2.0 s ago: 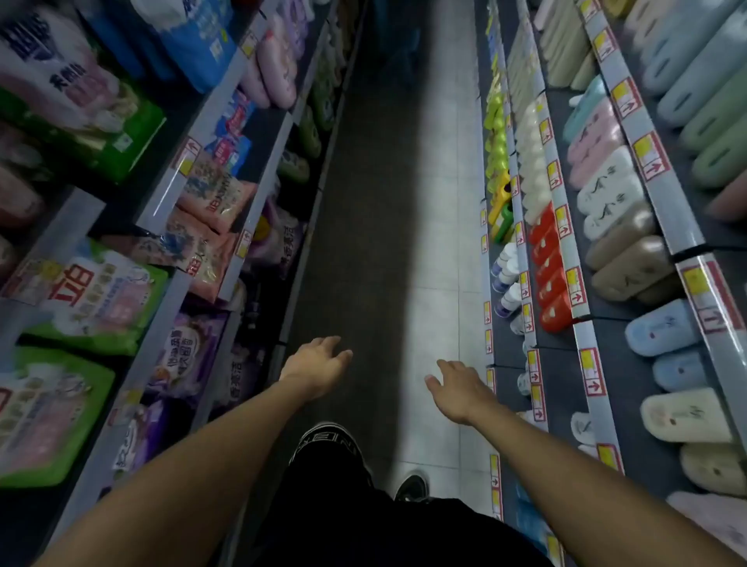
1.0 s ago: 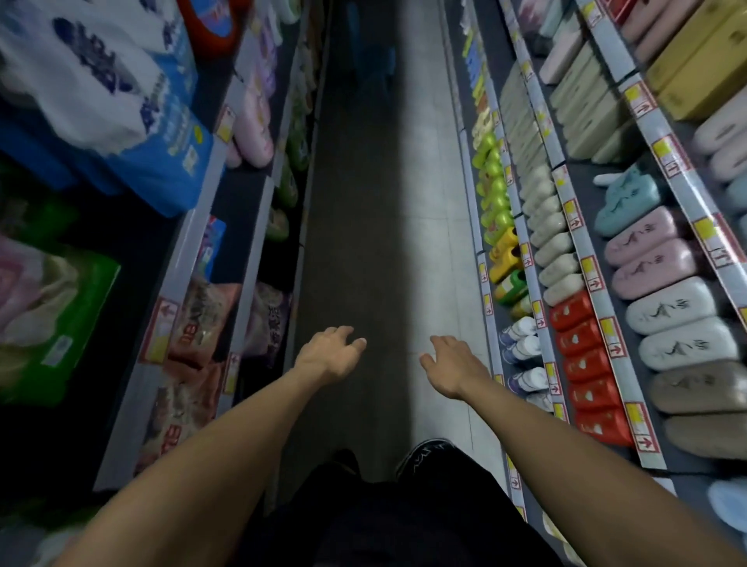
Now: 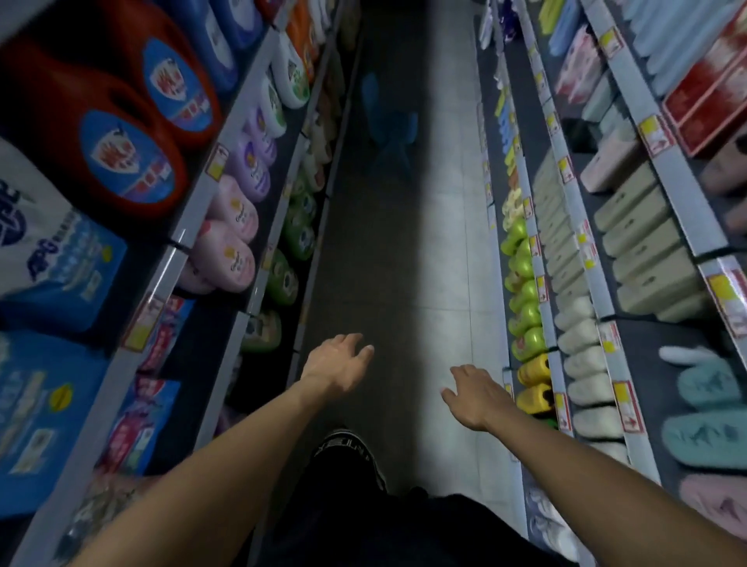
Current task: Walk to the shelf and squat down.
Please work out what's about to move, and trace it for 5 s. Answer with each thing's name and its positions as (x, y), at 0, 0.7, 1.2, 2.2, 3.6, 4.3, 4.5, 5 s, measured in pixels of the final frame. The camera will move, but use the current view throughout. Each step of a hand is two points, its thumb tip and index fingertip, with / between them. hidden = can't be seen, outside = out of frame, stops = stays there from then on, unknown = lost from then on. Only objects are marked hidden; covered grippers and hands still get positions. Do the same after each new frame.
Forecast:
left hand: (369, 344)/(357, 335) (337, 186)/(333, 189) (368, 137)/(362, 138) (412, 56)/(405, 60) outside/(477, 1) outside/(512, 3) outside/(502, 6) (480, 75)/(483, 83)
right hand: (443, 386)/(454, 368) (394, 218)/(404, 209) (415, 164)/(423, 161) (452, 75)/(459, 79) (506, 16)/(512, 27) (507, 16)/(513, 29) (496, 12)/(503, 26) (478, 85)/(484, 95)

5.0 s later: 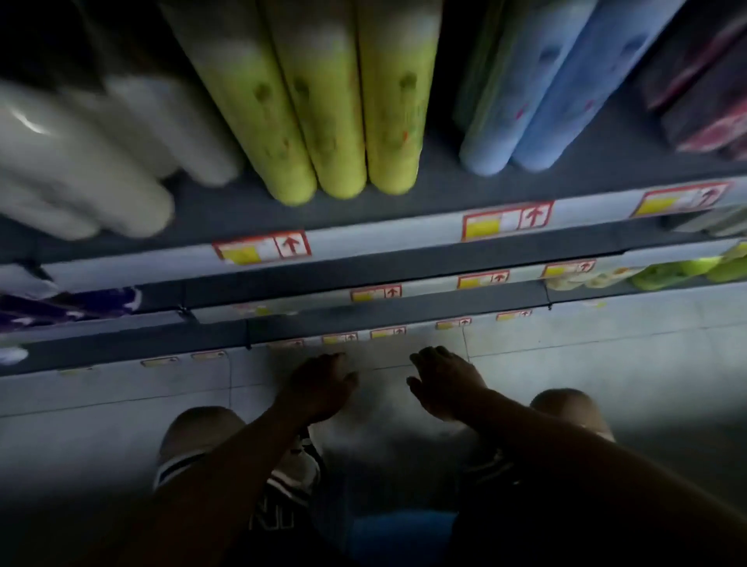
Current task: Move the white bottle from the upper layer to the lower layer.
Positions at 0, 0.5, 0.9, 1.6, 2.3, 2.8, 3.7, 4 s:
white pump bottle: (41, 208) (41, 208) (41, 208) (41, 208) (41, 208) (41, 208) outside outside
white pump bottle: (82, 164) (82, 164) (82, 164) (82, 164) (82, 164) (82, 164) (66, 166) (65, 159)
left hand: (359, 373)/(346, 357) (371, 359)/(355, 339) (363, 384)/(355, 362) (357, 372)/(350, 349) (310, 355)/(307, 342) (239, 358)/(240, 341) (55, 208)/outside (63, 205)/outside
right hand: (407, 377)/(414, 353) (390, 360)/(399, 345) (380, 381)/(390, 358) (372, 366)/(381, 344) (337, 361)/(348, 333) (273, 368)/(272, 327) (74, 228)/(81, 139) (62, 226)/(87, 139)

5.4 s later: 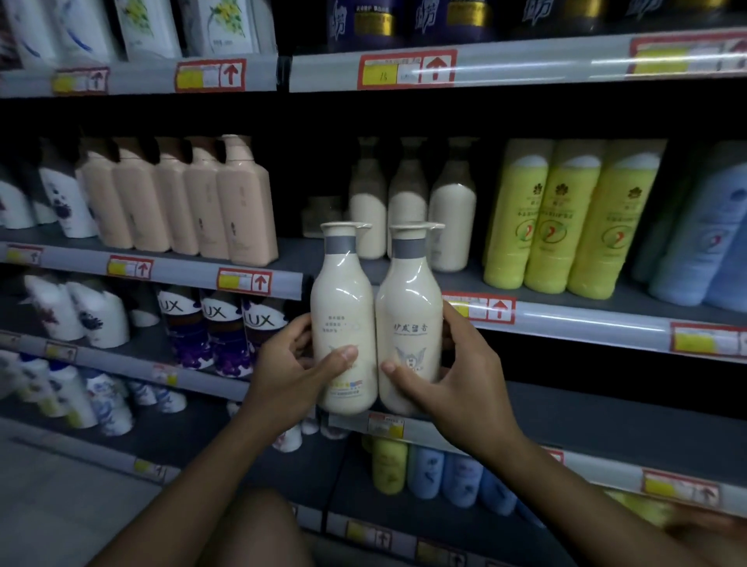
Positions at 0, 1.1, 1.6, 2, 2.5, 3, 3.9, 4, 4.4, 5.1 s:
white pump bottle: (343, 325) (364, 388) (374, 346) (370, 345) (372, 340) stops
white pump bottle: (410, 325) (409, 393) (412, 350) (407, 347) (409, 343) (409, 343) (403, 342) stops
white pump bottle: (368, 201) (368, 201) (368, 201) (368, 201) (368, 201) (368, 201) (368, 201) (368, 201) (368, 201) (371, 218)
white pump bottle: (407, 189) (407, 189) (407, 189) (407, 189) (407, 189) (407, 189) (407, 189) (407, 189) (407, 189) (410, 207)
left hand: (357, 354)/(337, 320) (370, 410)/(357, 385) (383, 353)/(366, 346) (376, 367)/(356, 352) (376, 372)/(361, 355) (370, 369)/(358, 356) (337, 377)/(345, 361) (334, 362)/(342, 347) (353, 251)/(349, 231) (380, 223)/(350, 214)
right hand: (387, 363)/(419, 301) (393, 416)/(412, 388) (399, 355)/(424, 373) (389, 367)/(416, 361) (393, 369)/(423, 366) (395, 370)/(420, 370) (398, 366)/(404, 351) (397, 352)/(400, 338) (396, 252)/(417, 212) (395, 223)/(427, 209)

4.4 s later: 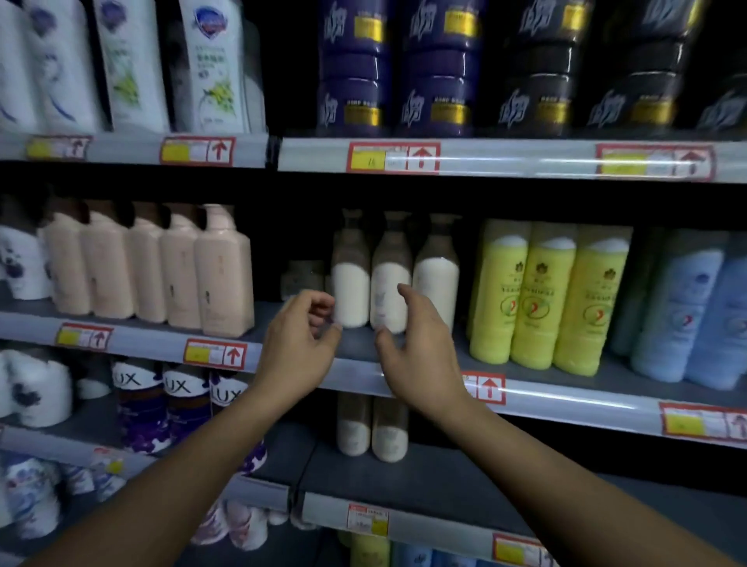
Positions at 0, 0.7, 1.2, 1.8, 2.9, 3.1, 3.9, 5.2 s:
white pump bottle: (350, 276) (351, 278) (348, 277) (341, 285) (312, 434) (316, 442) (334, 455) (345, 428)
white pump bottle: (390, 278) (391, 271) (388, 274) (390, 280) (376, 428) (380, 441) (388, 456) (390, 435)
left hand: (336, 324)/(333, 304) (363, 291)/(333, 279) (367, 295)/(332, 274) (367, 304)/(324, 278) (339, 469)/(305, 431) (347, 486)/(311, 447) (365, 486)/(331, 458) (358, 465)/(334, 424)
right hand: (383, 327)/(403, 285) (379, 291)/(411, 277) (367, 291)/(405, 285) (369, 300)/(401, 275) (359, 476)/(395, 419) (364, 488)/(399, 436) (377, 485)/(402, 441) (378, 471)/(408, 435)

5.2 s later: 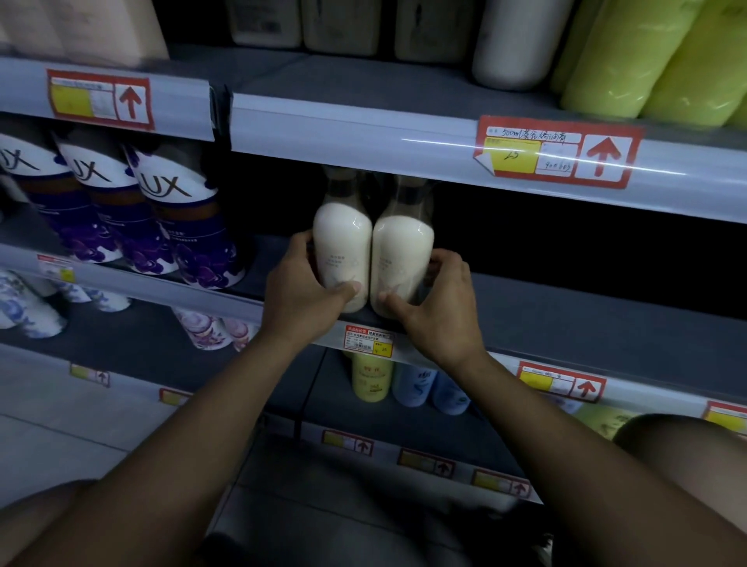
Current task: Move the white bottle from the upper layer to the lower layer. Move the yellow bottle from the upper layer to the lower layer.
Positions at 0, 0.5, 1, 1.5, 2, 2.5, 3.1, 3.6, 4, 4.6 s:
white pump bottle: (519, 42) (519, 42) (519, 42) (519, 42) (519, 42) (519, 42) outside outside outside outside
yellow bottle with white cap: (630, 56) (630, 56) (630, 56) (630, 56) (630, 56) (630, 56) (630, 56) (592, 3) (595, 3) outside
left hand: (358, 286)/(324, 237) (355, 281)/(318, 238) (349, 277)/(315, 236) (335, 287)/(306, 236) (402, 243)/(407, 201) (526, 23)/outside outside (574, 1)/outside outside outside
right hand: (383, 294)/(426, 254) (382, 293)/(420, 252) (377, 290)/(413, 248) (389, 296)/(419, 254) (518, 274)/(524, 243) (683, 74)/outside (625, 30)/outside (608, 58)/outside (607, 8)/outside outside

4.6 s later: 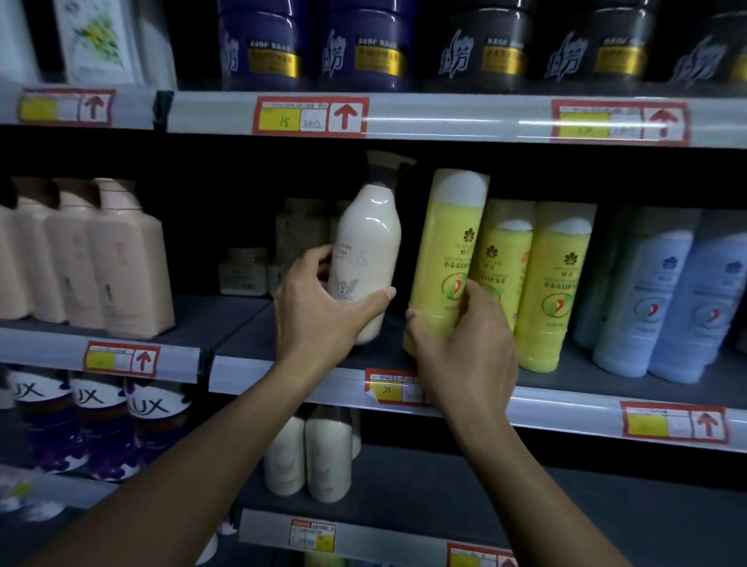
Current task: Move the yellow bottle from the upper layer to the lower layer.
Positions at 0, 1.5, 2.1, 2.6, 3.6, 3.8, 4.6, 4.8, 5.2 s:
white pump bottle: (365, 255) (372, 497) (386, 451) (386, 446) (375, 443) stops
yellow bottle with white cap: (447, 260) (471, 508) (459, 467) (452, 447) (443, 436) (443, 430) (441, 433) (443, 438) (443, 438)
left hand: (393, 289)/(338, 248) outside/(359, 511) (410, 479)/(375, 450) (403, 487)/(363, 442) (391, 478)/(357, 457) (391, 478)/(357, 460) (378, 487)/(361, 476) (387, 481)/(373, 469) (432, 461)/(422, 450)
right hand: (415, 306)/(462, 280) outside/(479, 544) (439, 498)/(466, 474) (431, 485)/(456, 459) (431, 463)/(456, 453) (434, 452)/(457, 444) (434, 446)/(458, 461) (453, 466)/(481, 455) (499, 478)/(502, 465)

